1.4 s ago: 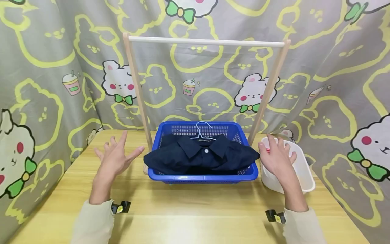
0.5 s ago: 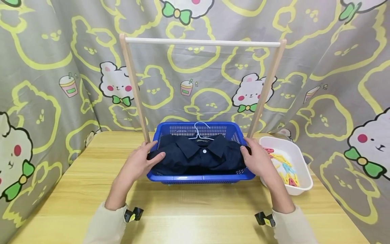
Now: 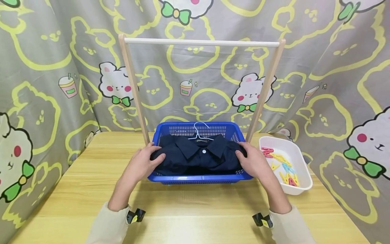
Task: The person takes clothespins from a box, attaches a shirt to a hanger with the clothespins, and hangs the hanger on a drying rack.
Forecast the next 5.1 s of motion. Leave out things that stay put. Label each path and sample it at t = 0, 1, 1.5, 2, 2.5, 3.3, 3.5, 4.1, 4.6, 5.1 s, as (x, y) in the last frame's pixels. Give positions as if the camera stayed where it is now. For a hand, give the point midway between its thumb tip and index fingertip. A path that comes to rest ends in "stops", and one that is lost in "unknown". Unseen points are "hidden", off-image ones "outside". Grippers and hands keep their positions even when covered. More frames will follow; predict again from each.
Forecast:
light blue wire hanger: (198, 135) (198, 135) (198, 133) (199, 129) (199, 127) (200, 127) (200, 126) (204, 122) (206, 119) (206, 119)
left hand: (161, 153) (166, 156) (165, 156) (165, 156) (165, 157) (165, 156) (162, 148) stops
right hand: (239, 147) (237, 149) (237, 146) (238, 144) (238, 143) (238, 145) (239, 144) (243, 141) (245, 137) (246, 135)

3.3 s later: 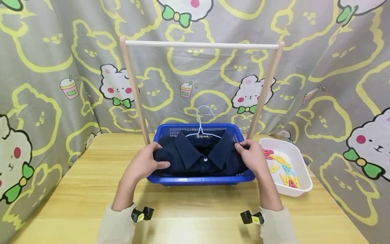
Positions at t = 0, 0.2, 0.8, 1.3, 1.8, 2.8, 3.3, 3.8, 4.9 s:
navy collared shirt: (199, 157) (199, 157) (201, 154) (203, 152) stops
light blue wire hanger: (200, 128) (201, 127) (204, 123) (206, 120) (206, 120) (207, 120) (206, 120) (203, 118) (203, 118)
left hand: (165, 157) (162, 149) (161, 147) (162, 144) (162, 147) (165, 154) (164, 154) (162, 152) (161, 153)
right hand: (238, 146) (239, 145) (243, 142) (245, 138) (246, 137) (246, 137) (246, 137) (264, 135) (275, 149)

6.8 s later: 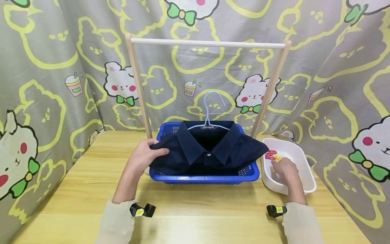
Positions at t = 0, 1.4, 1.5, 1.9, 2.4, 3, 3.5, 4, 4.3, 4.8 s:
yellow clothespin: hidden hidden hidden hidden hidden (282, 139) (277, 135) (268, 133) (261, 132) (250, 127)
right hand: (279, 166) (283, 147) (283, 147) (286, 140) (287, 137) (286, 133) (281, 128) (272, 127) (264, 127) (252, 119)

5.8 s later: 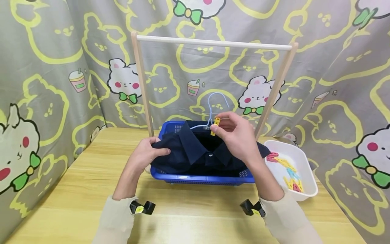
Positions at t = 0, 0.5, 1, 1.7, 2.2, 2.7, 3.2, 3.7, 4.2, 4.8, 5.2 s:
yellow clothespin: (215, 126) (198, 123) (184, 122) (177, 128) (177, 129) (176, 129) stops
right hand: (213, 123) (199, 120) (183, 119) (174, 124) (174, 126) (174, 125) (177, 128) (178, 129) (173, 130) (168, 124) (171, 122)

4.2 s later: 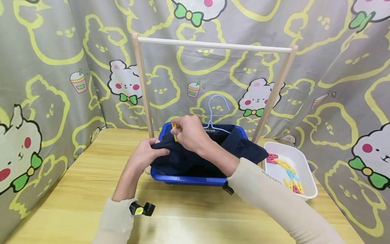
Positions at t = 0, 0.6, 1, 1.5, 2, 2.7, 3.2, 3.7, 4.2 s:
right hand: (173, 132) (168, 126) (171, 124) (183, 121) (200, 120) (224, 119) (245, 116) (261, 122) (276, 133)

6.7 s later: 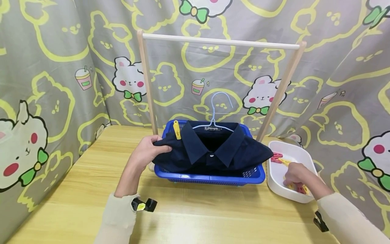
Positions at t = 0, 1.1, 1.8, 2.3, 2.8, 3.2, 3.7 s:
yellow clothespin: (291, 186) (290, 184) (288, 177) (283, 164) (278, 142) (271, 131) (263, 127)
right hand: (291, 182) (289, 180) (287, 175) (282, 162) (279, 137) (274, 127) (265, 123)

